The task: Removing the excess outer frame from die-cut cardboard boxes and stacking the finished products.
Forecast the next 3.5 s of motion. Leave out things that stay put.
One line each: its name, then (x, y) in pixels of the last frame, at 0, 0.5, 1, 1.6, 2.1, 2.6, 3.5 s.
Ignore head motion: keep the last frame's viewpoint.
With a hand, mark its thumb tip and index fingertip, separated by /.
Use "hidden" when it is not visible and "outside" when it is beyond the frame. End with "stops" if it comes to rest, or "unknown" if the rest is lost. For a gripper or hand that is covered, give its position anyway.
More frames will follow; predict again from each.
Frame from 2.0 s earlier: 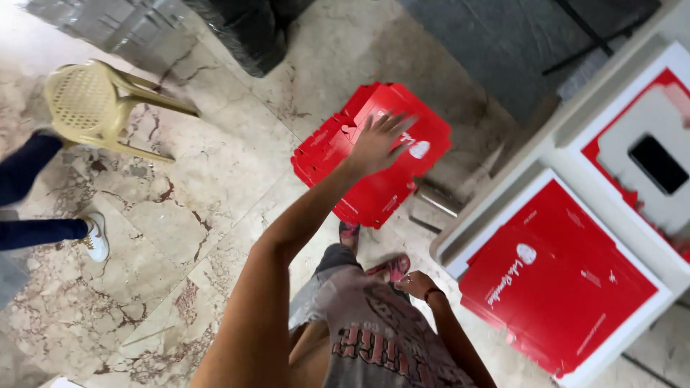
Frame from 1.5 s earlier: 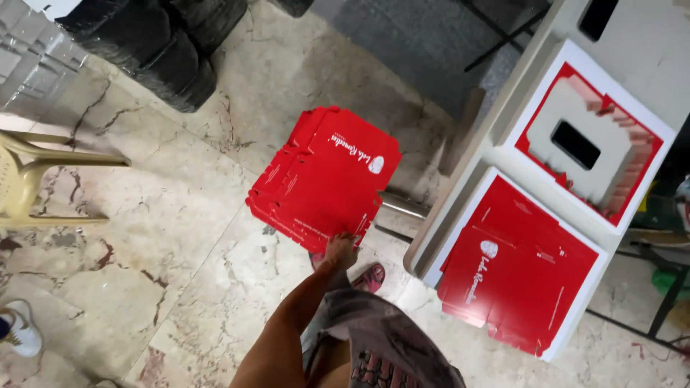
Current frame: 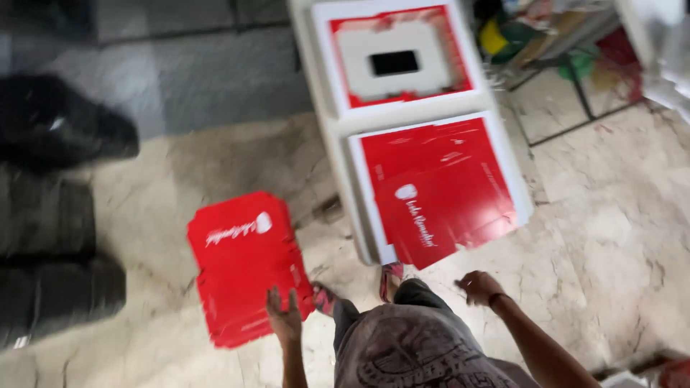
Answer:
red die-cut box blank: (444, 209) (440, 202) (411, 219) (357, 193) (246, 258) (250, 262) (258, 251)
left hand: (291, 288)/(270, 285) (411, 243)/(379, 225) (370, 247)/(351, 235) (298, 211)/(267, 199) (232, 348)/(237, 346) (267, 327)/(248, 354) (372, 243)/(354, 226)
right hand: (453, 280)/(461, 288) (490, 219)/(507, 196) (467, 234)/(466, 218) (407, 156)/(396, 150) (297, 239)/(302, 234) (294, 249)/(313, 235) (490, 203)/(494, 199)

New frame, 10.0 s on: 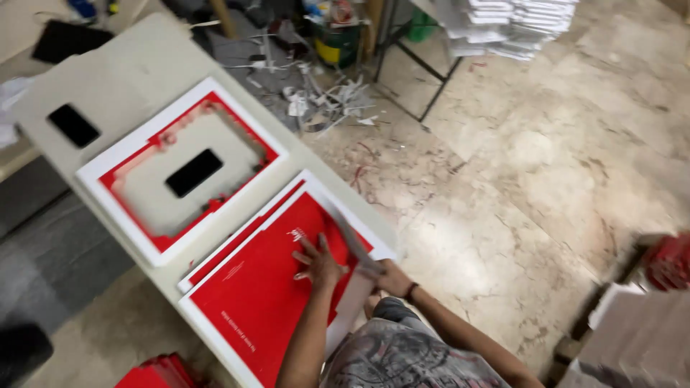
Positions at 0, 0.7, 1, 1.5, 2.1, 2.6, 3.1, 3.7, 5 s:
red die-cut box blank: (275, 291) (283, 286) (270, 277) (282, 274) (282, 275) (282, 277) (285, 272) (282, 271) (292, 264)
white and red cardboard outer frame: (347, 313) (348, 314) (337, 295) (334, 308) (328, 302) (330, 324) (343, 323) (342, 308) (356, 272)
left hand: (341, 266)/(319, 231) (335, 267)/(320, 227) (329, 265)/(320, 233) (308, 265)/(282, 234) (313, 269)/(287, 238) (308, 266)/(296, 236) (324, 313)/(325, 271) (340, 300)/(328, 272) (332, 303)/(334, 267)
right hand: (367, 279)/(371, 273) (311, 202)/(330, 213) (302, 220)/(329, 216) (283, 224)/(287, 207) (280, 222)/(290, 214) (389, 207)/(396, 194) (368, 281)/(367, 277) (343, 307)/(358, 310) (339, 295)/(355, 303)

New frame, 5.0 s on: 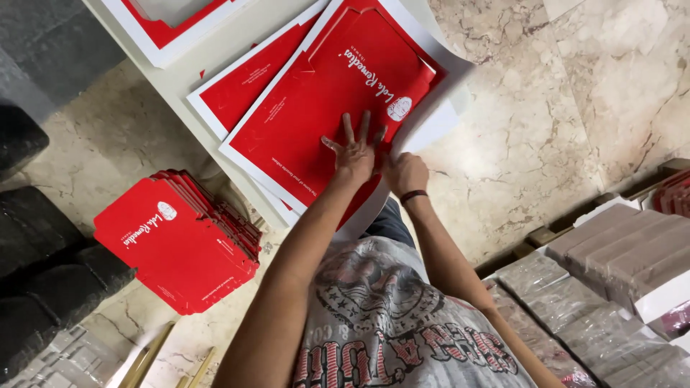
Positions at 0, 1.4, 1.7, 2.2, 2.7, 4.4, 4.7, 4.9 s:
red die-cut box blank: (334, 113) (338, 117) (349, 110) (350, 108) (354, 110) (325, 152) (331, 145) (330, 146)
white and red cardboard outer frame: (408, 140) (410, 170) (427, 149) (430, 139) (433, 142) (352, 71) (338, 57) (338, 59)
left hand: (374, 168)/(385, 128) (339, 209)/(334, 158) (361, 198)/(351, 149) (367, 200)/(353, 148) (358, 197)/(353, 149) (351, 251)/(361, 244) (354, 206)/(367, 210) (350, 207)/(353, 200)
right hand: (382, 161)/(396, 173) (357, 202)/(359, 201) (380, 193)/(381, 191) (387, 193)/(384, 192) (384, 197)/(380, 192) (415, 119)/(434, 80) (426, 148)/(447, 137) (407, 165)/(408, 174)

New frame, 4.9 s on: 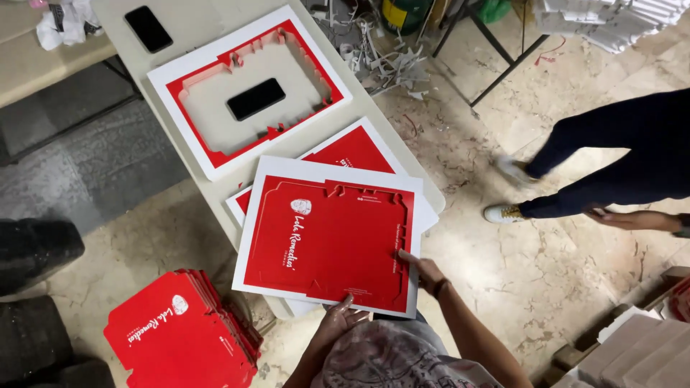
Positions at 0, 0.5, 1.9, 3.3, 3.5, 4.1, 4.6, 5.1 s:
red die-cut box blank: (332, 239) (342, 213) (368, 196) (370, 197) (368, 195) (354, 212) (358, 204) (359, 204)
white and red cardboard outer frame: (340, 174) (318, 157) (345, 145) (339, 152) (334, 153) (321, 157) (327, 159) (319, 158)
left hand: (349, 295)/(353, 292) (421, 265)/(418, 253) (425, 227)/(402, 188) (425, 228)/(408, 188) (427, 223)/(404, 187) (425, 204)/(412, 179) (378, 245)/(367, 217) (392, 248)/(372, 203)
right hand: (398, 252)/(400, 263) (403, 197)/(421, 195) (438, 208)/(439, 226) (433, 217)/(436, 234) (433, 214)/(433, 232) (431, 220)/(430, 223) (428, 216)/(421, 240) (396, 235)/(397, 249)

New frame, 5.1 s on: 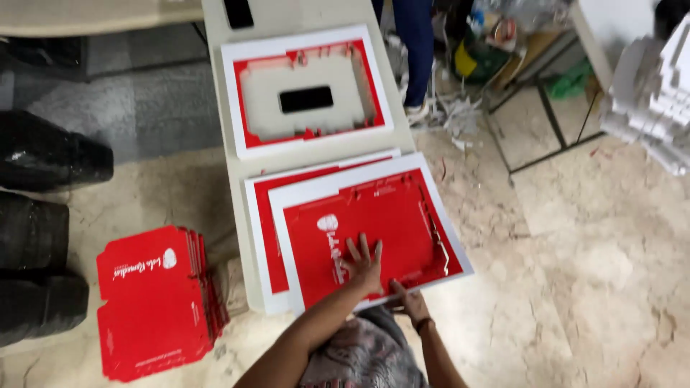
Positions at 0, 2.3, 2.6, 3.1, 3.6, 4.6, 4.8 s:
red die-cut box blank: (367, 237) (370, 235) (364, 247) (361, 250) stops
white and red cardboard outer frame: (345, 180) (348, 184) (343, 189) (342, 188) (333, 173) (300, 59) (297, 53)
left hand: (382, 292)/(379, 242) (310, 278)/(279, 280) (306, 281)/(277, 275) (297, 284)/(271, 274) (284, 265)/(258, 256) (249, 128)/(220, 117) (250, 115)/(206, 105)
right hand: (391, 280)/(387, 294) (445, 235)/(437, 222) (423, 228)/(439, 219) (433, 225)/(444, 214) (419, 218)/(434, 205) (369, 90)/(390, 86) (359, 84)/(385, 69)

